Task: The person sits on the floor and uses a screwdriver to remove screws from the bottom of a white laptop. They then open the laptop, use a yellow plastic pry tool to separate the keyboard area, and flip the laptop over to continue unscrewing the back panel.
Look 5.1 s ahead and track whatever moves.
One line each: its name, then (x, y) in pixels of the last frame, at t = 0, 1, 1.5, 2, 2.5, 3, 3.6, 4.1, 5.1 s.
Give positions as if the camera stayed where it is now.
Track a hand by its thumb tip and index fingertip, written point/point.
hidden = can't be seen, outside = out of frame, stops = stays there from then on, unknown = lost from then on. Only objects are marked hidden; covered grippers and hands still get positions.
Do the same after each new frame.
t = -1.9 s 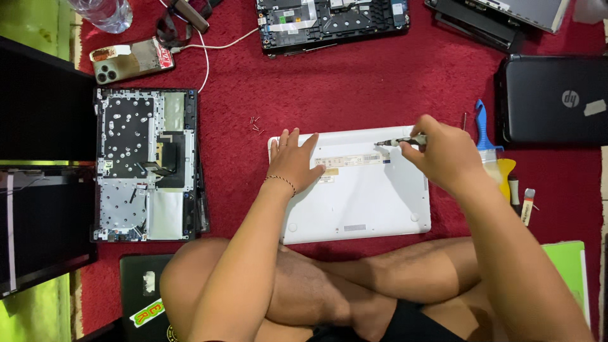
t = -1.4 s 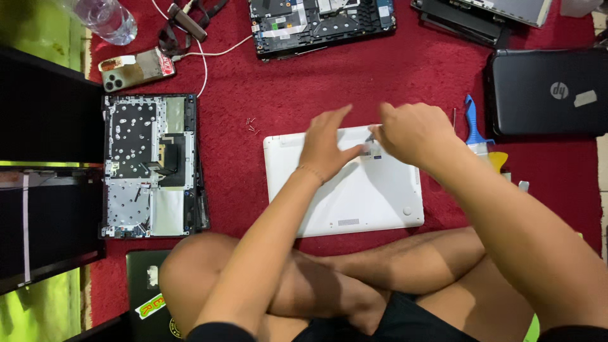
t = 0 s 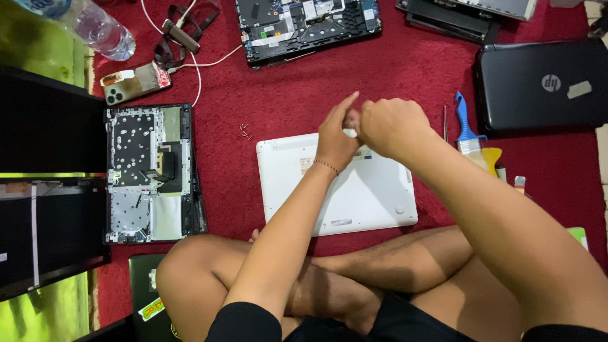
black and silver precision screwdriver: hidden (353, 131) (361, 135) (353, 129) (366, 136) (366, 133) (360, 135) stops
left hand: (366, 137)/(356, 94) (364, 135)/(356, 91) (374, 139)/(359, 87) (368, 134)/(358, 86) (378, 140)/(368, 90) (318, 141)/(322, 107) (238, 136)/(245, 130) (242, 136)/(245, 135) (330, 196)/(328, 199)
right hand: (368, 127)/(376, 119) (360, 119)/(375, 111) (367, 123)/(378, 115) (366, 122)/(374, 112) (373, 122)/(381, 113) (361, 134)/(378, 119) (359, 137)/(373, 121) (350, 125)/(381, 121) (361, 139)/(374, 126)

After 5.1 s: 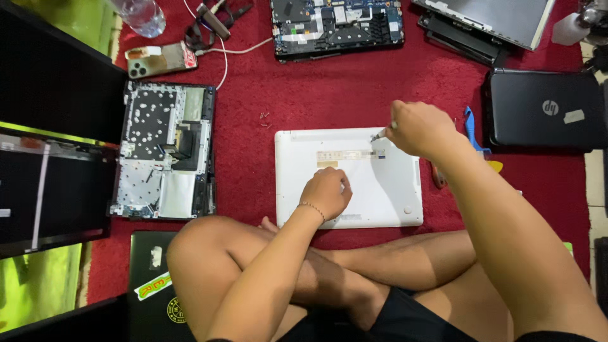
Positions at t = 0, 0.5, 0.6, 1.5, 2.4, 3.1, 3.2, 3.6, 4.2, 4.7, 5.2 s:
left hand: (347, 186)/(345, 189) (349, 186)/(347, 185) (343, 178)/(342, 178) (268, 153)/(262, 152) (394, 146)/(392, 122) (384, 132)/(373, 80) (392, 138)/(376, 78) (391, 138)/(386, 79) (385, 136)/(385, 83) (386, 135)/(388, 94) (378, 133)/(383, 133)
right hand: (386, 132)/(398, 122) (390, 120)/(410, 122) (385, 128)/(400, 123) (379, 133)/(395, 117) (381, 124)/(397, 121) (386, 123)/(398, 113) (388, 121)/(400, 118) (397, 119)/(403, 116) (387, 129)/(404, 117) (389, 126)/(398, 114) (382, 125)/(394, 119)

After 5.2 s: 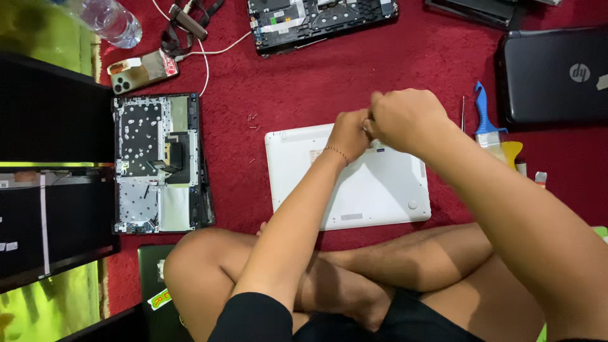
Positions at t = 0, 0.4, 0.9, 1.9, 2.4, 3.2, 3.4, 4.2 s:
black and silver precision screwdriver: (369, 129) (370, 131) (378, 127) (377, 128) (372, 129) (374, 131) (390, 120) (435, 142)
left hand: (373, 125)/(378, 125) (381, 138)/(378, 130) (381, 128)/(371, 82) (360, 148)/(361, 128) (360, 148)/(362, 131) (360, 148)/(362, 133) (361, 147)/(362, 132) (361, 120)/(358, 117)
right hand: (373, 120)/(386, 111) (379, 115)/(387, 108) (381, 123)/(395, 107) (385, 123)/(393, 110) (384, 121)/(390, 111) (376, 122)/(395, 115) (389, 122)/(411, 120) (448, 142)/(452, 145)

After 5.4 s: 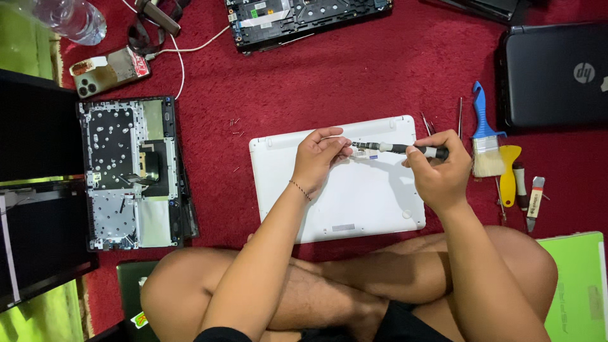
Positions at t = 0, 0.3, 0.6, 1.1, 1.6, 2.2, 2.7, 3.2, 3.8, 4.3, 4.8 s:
black and silver precision screwdriver: (399, 148) (401, 148) (401, 149) (401, 145) (400, 145) (385, 145) (365, 138) stops
left hand: (342, 142)/(341, 132) (342, 142)/(340, 130) (348, 144)/(346, 131) (349, 160)/(353, 145) (353, 164)/(358, 143) (354, 163)/(354, 138) (350, 166)/(350, 140) (350, 162)/(344, 126) (349, 164)/(345, 136) stops
right hand: (413, 148)/(420, 146) (415, 148)/(422, 146) (415, 147)/(425, 147) (412, 146)/(418, 145) (408, 145)/(412, 144) (391, 146)/(396, 144) (370, 133)/(384, 122) (369, 137)/(376, 125) (374, 137)/(388, 123) (365, 143)/(382, 122) (372, 129)/(393, 123)

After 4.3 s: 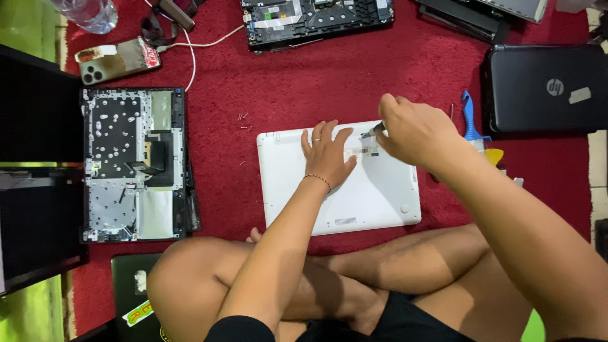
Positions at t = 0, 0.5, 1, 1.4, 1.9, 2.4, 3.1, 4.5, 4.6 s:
right hand: (374, 135)/(388, 118) (379, 124)/(398, 120) (378, 129)/(397, 116) (382, 120)/(402, 114) (381, 134)/(395, 118) (382, 138)/(395, 127) (385, 136)/(407, 131) (380, 129)/(396, 122) (380, 130)/(396, 122)

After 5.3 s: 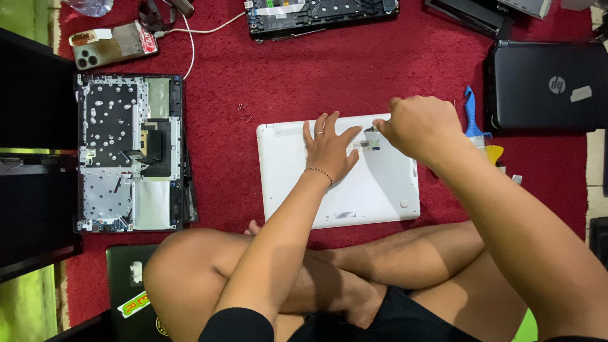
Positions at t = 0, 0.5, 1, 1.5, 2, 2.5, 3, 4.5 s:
black and silver precision screwdriver: (376, 127) (383, 125) (386, 126) (419, 173) (425, 157) (416, 155) (381, 217) (414, 178)
left hand: (354, 152)/(357, 131) (354, 152)/(358, 132) (354, 152)/(359, 133) (355, 148)/(359, 131) (358, 129)/(355, 121) (336, 143)/(333, 139) (312, 228)/(312, 224) (330, 181)/(331, 176)
right hand: (383, 125)/(401, 120) (382, 134)/(398, 114) (394, 124)/(413, 124) (428, 175)/(434, 177) (431, 159)/(434, 156) (429, 156)/(433, 154) (388, 214)/(378, 204) (428, 176)/(435, 173)

